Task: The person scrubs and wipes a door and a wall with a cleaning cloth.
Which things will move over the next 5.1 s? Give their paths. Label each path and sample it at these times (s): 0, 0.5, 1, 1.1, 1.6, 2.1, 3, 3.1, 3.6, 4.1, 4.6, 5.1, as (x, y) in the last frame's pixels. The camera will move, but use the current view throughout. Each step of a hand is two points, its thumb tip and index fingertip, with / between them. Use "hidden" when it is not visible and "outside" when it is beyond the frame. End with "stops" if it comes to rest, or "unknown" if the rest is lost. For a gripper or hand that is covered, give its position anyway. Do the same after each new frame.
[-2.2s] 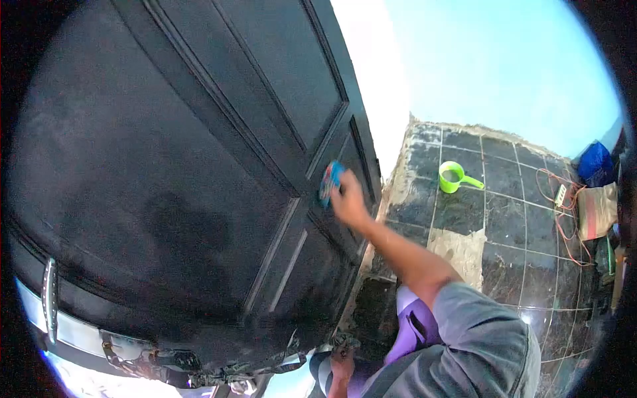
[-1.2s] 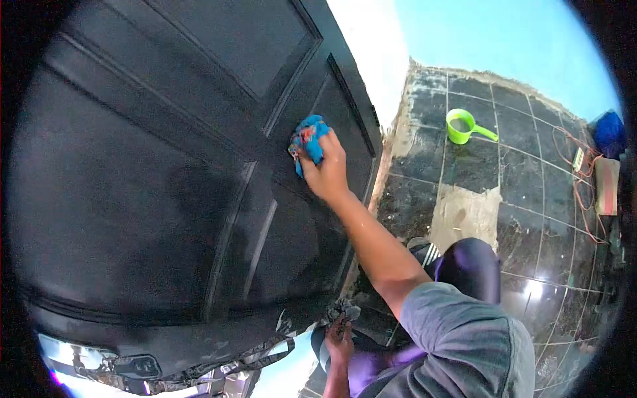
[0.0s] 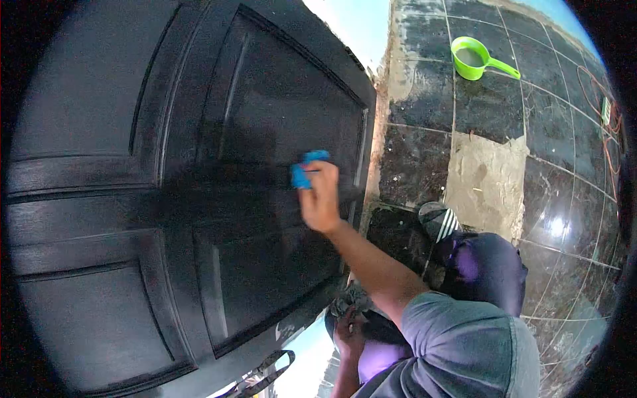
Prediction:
blue patterned cloth: (309, 169) (260, 162) (271, 92) (213, 92) (243, 67) (358, 132) (259, 151) (322, 140) (362, 162) (366, 138) (363, 156) (362, 197)
grey cloth: (350, 301) (352, 304) (352, 307) (354, 306) (353, 307) (346, 312) (351, 319) (343, 318) (350, 313) (350, 308) (352, 306) (350, 320)
left hand: (358, 319)/(351, 309) (356, 320)/(351, 312) (358, 327)/(353, 319) (361, 326)/(355, 317) (357, 327)/(353, 319) (353, 331)/(348, 324) (357, 336)/(353, 327) (351, 334)/(346, 325) (359, 329)/(354, 322) (356, 328)/(351, 322) (358, 327)/(353, 319) (356, 339)/(351, 330)
right hand: (302, 186)/(300, 172) (260, 185)/(265, 165) (262, 111)/(263, 82) (207, 119)/(197, 89) (230, 85)/(243, 56) (353, 130)/(355, 126) (281, 169)/(268, 150) (326, 160)/(320, 139) (362, 165)/(364, 156) (364, 139)/(368, 135) (362, 159)/(364, 157) (359, 194)/(360, 192)

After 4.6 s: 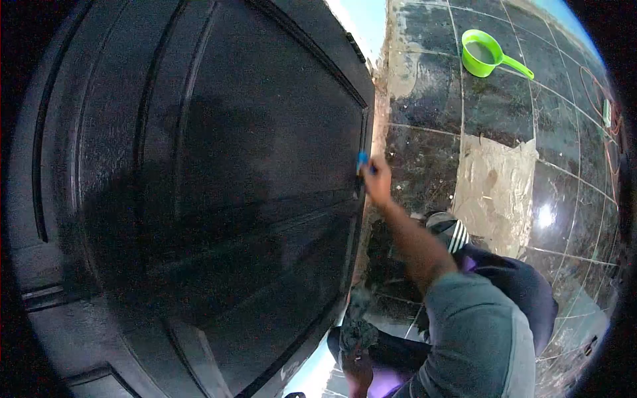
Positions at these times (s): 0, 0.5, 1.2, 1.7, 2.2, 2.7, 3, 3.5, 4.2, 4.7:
blue patterned cloth: (363, 164) (361, 209) (334, 208) (192, 282) (160, 305) (355, 202) (351, 210) (220, 322) (188, 337) outside
grey cloth: (357, 330) (356, 345) (362, 354) (359, 362) (358, 360) (349, 351) (354, 347) (353, 356) (347, 366) (343, 375)
left hand: (365, 352)/(360, 344) (364, 365)/(358, 355) (376, 374)/(369, 365) (376, 371)/(370, 364) (374, 369)/(369, 361) (363, 374)/(355, 367) (366, 369)/(358, 359) (371, 371)/(363, 364) (367, 376)/(360, 368) (365, 380)/(358, 373)
right hand: (363, 167)/(365, 165) (359, 207)/(359, 204) (340, 206)/(341, 215) (205, 304)/(196, 265) (183, 321)/(152, 286) (354, 209)/(356, 205) (352, 216)/(354, 200) (230, 325)/(204, 319) (210, 340)/(172, 339) outside

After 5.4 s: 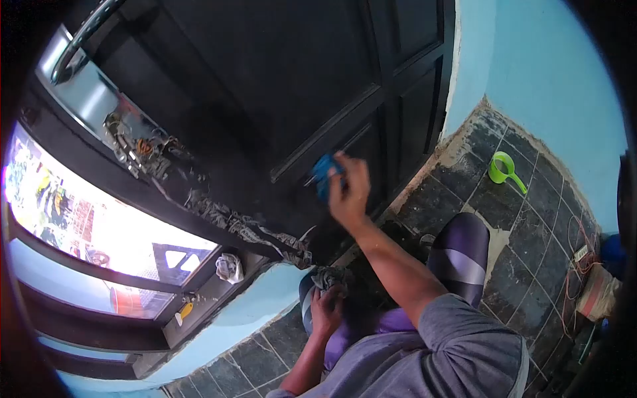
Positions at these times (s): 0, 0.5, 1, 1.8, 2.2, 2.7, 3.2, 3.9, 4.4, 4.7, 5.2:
blue patterned cloth: (327, 176) (330, 164) (372, 164) (380, 175) (362, 186) (377, 208) (371, 170) (395, 157) (485, 122) (514, 128) (515, 142)
grey cloth: (330, 282) (333, 280) (336, 282) (342, 277) (343, 277) (345, 278) (344, 274) (364, 267) (386, 247) (431, 210) (445, 159)
left hand: (340, 298)/(339, 286) (340, 301)/(337, 290) (341, 300)/(339, 290) (351, 294)/(347, 283) (353, 295)/(349, 288) (351, 298)/(347, 289) (352, 290)/(349, 282) (354, 281)/(348, 264) (390, 251)/(393, 237) (415, 199)/(412, 186) (427, 139)/(421, 127)
right hand: (336, 171)/(337, 157) (328, 170)/(338, 150) (355, 160)/(371, 150) (377, 177)/(381, 175) (344, 188)/(346, 185) (370, 202)/(374, 201) (364, 176)/(366, 167) (394, 160)/(405, 145) (502, 100)/(493, 90) (533, 107)/(527, 98) (533, 128)/(530, 124)

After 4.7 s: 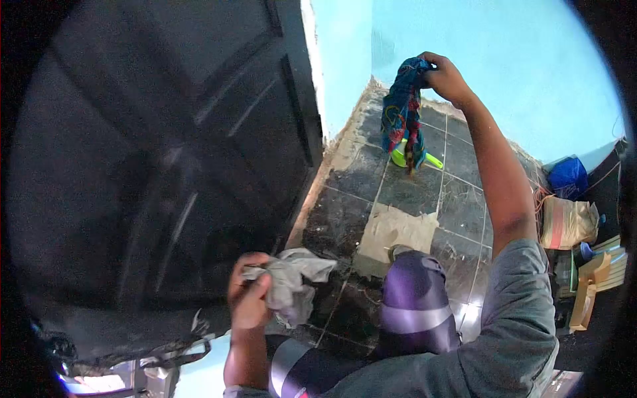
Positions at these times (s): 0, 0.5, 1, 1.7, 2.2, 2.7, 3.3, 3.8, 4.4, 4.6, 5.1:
blue patterned cloth: (404, 109) (413, 118) (404, 141) stops
grey cloth: (294, 281) (306, 195) (313, 152) (315, 149) (239, 180) (290, 158) (309, 121) (321, 30) (305, 31) (317, 71) (311, 83)
left hand: (265, 277)/(260, 258) (266, 186)/(258, 170) (276, 143)/(269, 128) (283, 136)/(285, 127) (215, 165)/(199, 148) (283, 142)/(271, 126) (286, 118)/(283, 115) (309, 150)/(294, 144) (334, 245)/(327, 232) (333, 237)/(323, 229) (338, 235)/(329, 232)
right hand: (424, 76)/(413, 67) (433, 98)/(427, 94) (349, 173)/(347, 174) (307, 139)/(307, 131) (265, 153)/(243, 153) (319, 138)/(292, 137) (326, 141)/(319, 117) (311, 31)/(324, 22) (299, 42)/(305, 31) (309, 70)/(316, 60) (307, 88)/(317, 74)

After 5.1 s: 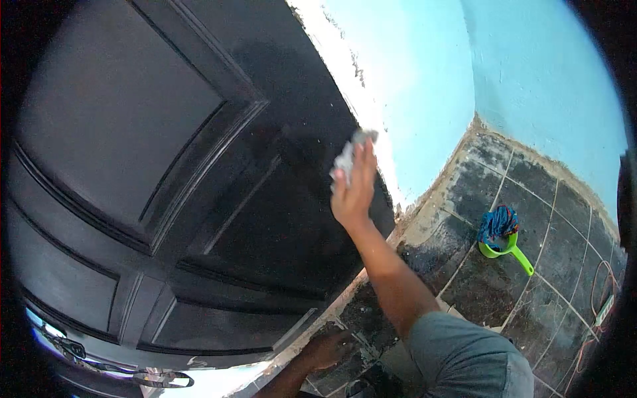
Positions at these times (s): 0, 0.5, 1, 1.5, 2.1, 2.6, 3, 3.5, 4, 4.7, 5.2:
grey cloth: (351, 157) (316, 157) (344, 155) (332, 156) (299, 95) (285, 86) (370, 182) (378, 168) (349, 122) (346, 108) (338, 141)
left hand: (353, 348)/(351, 335) (351, 352)/(348, 338) (349, 357)/(348, 341) (349, 357)/(349, 341) (346, 358)/(347, 343) (350, 358)/(348, 344) (359, 362)/(356, 345) (352, 361)/(355, 347) (353, 359)/(354, 346) (349, 362)/(356, 344) (348, 366)/(357, 349)
right hand: (343, 168)/(363, 141) (324, 179)/(317, 161) (346, 166)/(339, 153) (343, 165)/(331, 157) (315, 122)/(301, 110) (297, 116)/(287, 99) (359, 180)/(369, 164) (366, 167)/(369, 151) (355, 140)/(337, 119) (355, 126)/(335, 107) (350, 160)/(329, 143)

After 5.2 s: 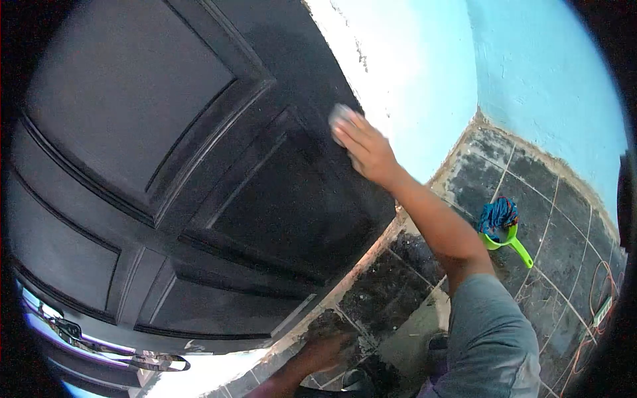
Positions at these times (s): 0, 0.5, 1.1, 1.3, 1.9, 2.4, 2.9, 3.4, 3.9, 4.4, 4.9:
grey cloth: (341, 122) (376, 199) (350, 179) (384, 219) (384, 236) (293, 183) (269, 187) (253, 186) (243, 203) (332, 269) (290, 206)
left hand: (346, 352)/(355, 335) (361, 357)/(364, 338) (344, 352)/(351, 333) (349, 350)/(349, 333) (351, 345)/(351, 328) (342, 347)/(344, 335) (345, 351)/(347, 335) (341, 350)/(339, 335) (335, 350)/(339, 338) (347, 348)/(345, 333) (339, 349)/(340, 336)
right hand: (353, 141)/(333, 124) (371, 197)/(377, 184) (338, 199)/(344, 179) (377, 215)/(388, 207) (375, 232)/(383, 223) (289, 211)/(288, 195) (272, 219)/(272, 197) (248, 224)/(260, 191) (251, 234)/(266, 206) (330, 279)/(332, 263) (290, 225)/(295, 211)

